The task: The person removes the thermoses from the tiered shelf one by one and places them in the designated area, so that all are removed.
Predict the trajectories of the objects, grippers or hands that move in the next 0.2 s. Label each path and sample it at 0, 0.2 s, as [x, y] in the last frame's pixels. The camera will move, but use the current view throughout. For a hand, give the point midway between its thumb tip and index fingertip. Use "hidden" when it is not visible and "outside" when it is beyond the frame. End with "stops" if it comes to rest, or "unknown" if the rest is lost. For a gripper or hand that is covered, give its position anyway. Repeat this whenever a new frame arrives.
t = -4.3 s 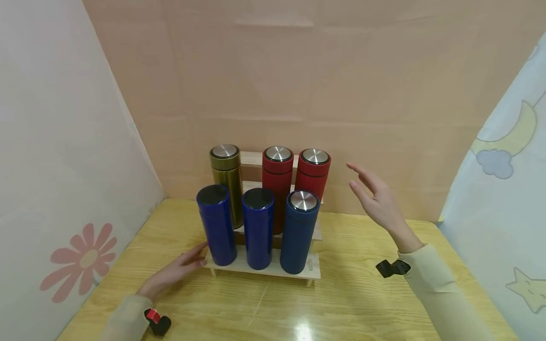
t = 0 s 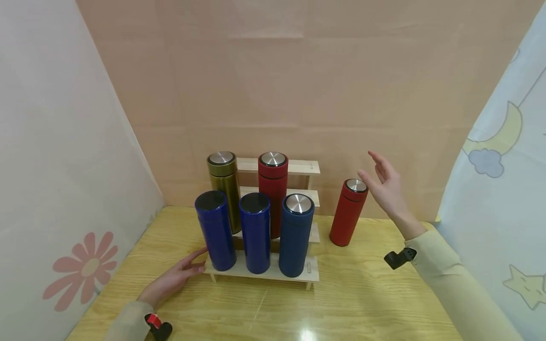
right hand: [371, 161] [357, 155]

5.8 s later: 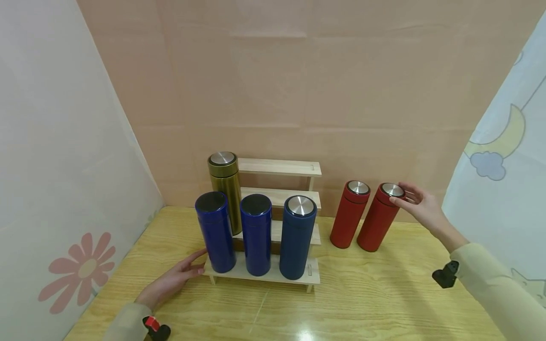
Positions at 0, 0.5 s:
right hand: [404, 191] [394, 173]

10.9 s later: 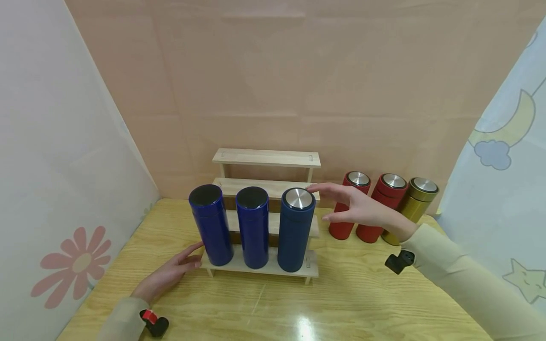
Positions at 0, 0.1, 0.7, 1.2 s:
right hand: [322, 205] [316, 206] [302, 202] [307, 204]

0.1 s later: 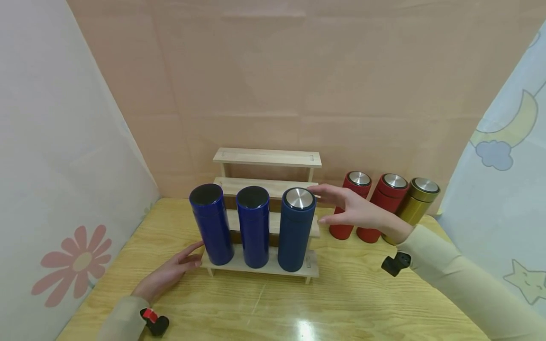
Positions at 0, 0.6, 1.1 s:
right hand: [317, 206] [302, 202] [308, 204]

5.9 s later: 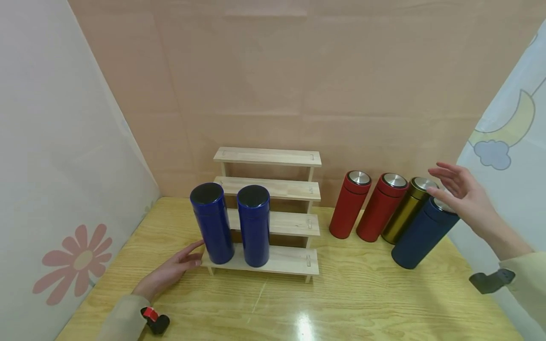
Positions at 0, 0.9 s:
right hand: [442, 178] [363, 197]

